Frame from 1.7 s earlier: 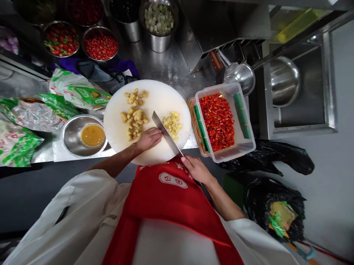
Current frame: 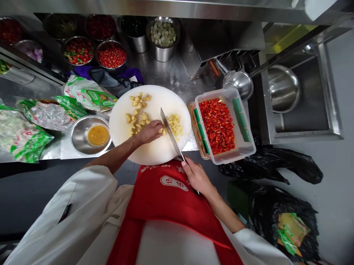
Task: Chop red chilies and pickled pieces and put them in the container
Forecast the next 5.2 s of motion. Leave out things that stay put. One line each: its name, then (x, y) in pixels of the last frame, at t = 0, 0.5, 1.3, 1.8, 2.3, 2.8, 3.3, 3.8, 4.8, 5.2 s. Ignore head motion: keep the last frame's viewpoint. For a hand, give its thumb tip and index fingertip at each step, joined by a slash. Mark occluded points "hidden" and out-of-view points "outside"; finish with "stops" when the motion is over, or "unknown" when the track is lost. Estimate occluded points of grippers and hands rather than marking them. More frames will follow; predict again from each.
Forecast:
steel cleaver with black handle: (171, 135) (168, 138) (167, 140) (167, 140) (166, 141) (162, 137) (165, 138) (163, 142) (160, 137) (161, 134)
left hand: (163, 134)/(165, 130) (160, 139)/(162, 139) (160, 139)/(163, 139) (160, 138)/(162, 138) (159, 138)/(161, 138) (159, 139)/(160, 138) (157, 141)/(159, 139) (159, 139)/(161, 138) (157, 139)/(160, 140) (157, 139)/(159, 140)
right hand: (183, 161)/(178, 157) (176, 170)/(173, 162) (174, 163)/(171, 162) (173, 162)/(170, 163) (172, 162)/(169, 163) (171, 163)/(168, 163) (172, 160)/(169, 161) (169, 167)/(167, 161) (166, 161)/(164, 156) (166, 157)/(163, 157)

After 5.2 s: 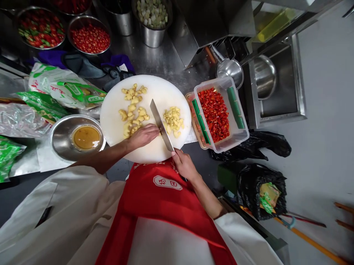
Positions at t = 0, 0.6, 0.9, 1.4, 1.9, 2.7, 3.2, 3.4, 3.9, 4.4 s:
steel cleaver with black handle: (163, 130) (164, 135) (165, 132) (161, 130) (165, 135) (163, 126) (176, 120) (172, 131) (195, 152) (195, 145)
left hand: (158, 135)/(160, 136) (158, 135)/(160, 136) (157, 135)/(159, 136) (157, 136)/(159, 136) (156, 136)/(158, 136) (156, 135)/(160, 136) (173, 123)/(175, 112) (181, 125)/(182, 108) (177, 113)/(177, 106) (176, 124)/(176, 116)
right hand: (172, 154)/(167, 153) (174, 159)/(170, 158) (174, 157)/(170, 158) (172, 154)/(168, 157) (177, 160)/(173, 167) (172, 148)/(167, 153) (180, 155)/(174, 136) (175, 158)/(168, 141) (200, 190)/(196, 177) (198, 175)/(197, 168)

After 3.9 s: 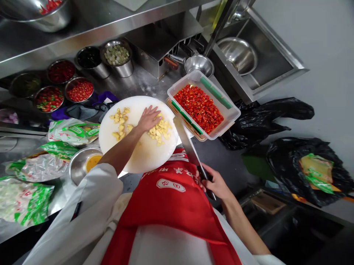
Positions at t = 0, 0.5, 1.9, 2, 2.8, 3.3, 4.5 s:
steel cleaver with black handle: (186, 146) (186, 140) (164, 138) (173, 129) (237, 95) (243, 88) (225, 100)
pile of sliced pickled ginger: (160, 129) (162, 131) (152, 130) (159, 120) (204, 102) (197, 106) (197, 106)
left hand: (161, 118)/(161, 112) (162, 128)/(161, 121) (149, 118)/(149, 116) (158, 106)/(158, 105) (201, 84)/(196, 86) unknown
right hand: (202, 181)/(194, 169) (199, 168)/(195, 161) (173, 160)/(170, 153) (181, 153)/(179, 146) (252, 133)/(242, 119) (253, 122)/(251, 116) (234, 128)/(235, 125)

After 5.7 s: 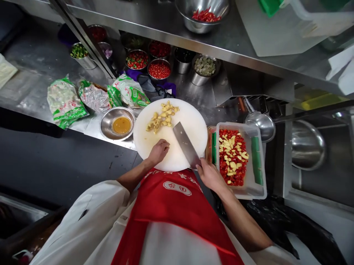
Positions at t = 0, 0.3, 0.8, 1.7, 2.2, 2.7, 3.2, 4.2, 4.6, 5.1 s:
steel cleaver with black handle: (187, 146) (184, 150) (178, 152) (180, 152) (183, 153) (186, 145) (184, 148) (179, 150) (183, 153) (180, 151)
chunk of pickled ginger: hidden hidden hidden hidden (156, 123) (168, 143) (167, 143) (172, 146) stops
left hand: (167, 147)/(170, 146) (169, 148)/(171, 148) (167, 149)/(170, 148) (165, 149)/(168, 148) (158, 126)/(156, 122) (163, 150)/(168, 147) (168, 151)/(168, 146) (172, 149)/(174, 149) stops
right hand: (198, 164)/(198, 164) (202, 167)/(201, 166) (204, 169)/(198, 165) (199, 166)/(198, 164) (200, 165)/(199, 164) (202, 165)/(199, 163) (200, 167)/(198, 167) (200, 170)/(197, 169) (199, 172)/(197, 171) (197, 173)/(196, 172)

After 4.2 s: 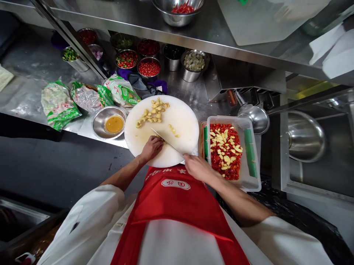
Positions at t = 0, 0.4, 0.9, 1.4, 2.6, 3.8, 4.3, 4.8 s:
left hand: (163, 145)/(165, 145) (163, 145)/(165, 145) (163, 145)/(165, 145) (161, 145)/(163, 144) (157, 145)/(159, 144) stops
right hand: (189, 163)/(187, 163) (188, 165)/(187, 165) (187, 167)/(186, 166) (190, 169)/(188, 168) (187, 166)/(181, 156) (185, 167)/(184, 166) stops

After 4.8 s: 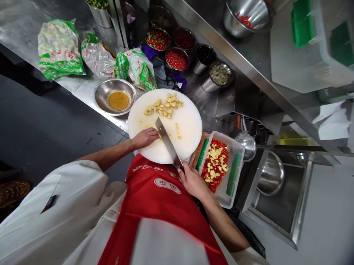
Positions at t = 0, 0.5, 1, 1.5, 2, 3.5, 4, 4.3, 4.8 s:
steel cleaver with black handle: (169, 144) (167, 143) (166, 142) (169, 147) (178, 142) (172, 144) (170, 144) (166, 142) (165, 142)
chunk of pickled ginger: hidden hidden hidden hidden (157, 125) (162, 133) (161, 135) (159, 134) (157, 134)
left hand: (156, 139)/(160, 140) (157, 138)/(159, 139) (156, 138)/(158, 139) (156, 138)/(158, 139) (153, 125)/(158, 124) (160, 137)/(162, 138) (160, 138)/(161, 139) (158, 138)/(160, 139) (156, 138)/(159, 139)
right hand: (179, 169)/(178, 168) (177, 168)/(177, 168) (176, 166)/(176, 166) (179, 169)/(179, 169) (182, 166)/(182, 168) (187, 169)/(183, 166) (181, 164)/(180, 164) (179, 162)/(179, 162) (178, 161)/(177, 160)

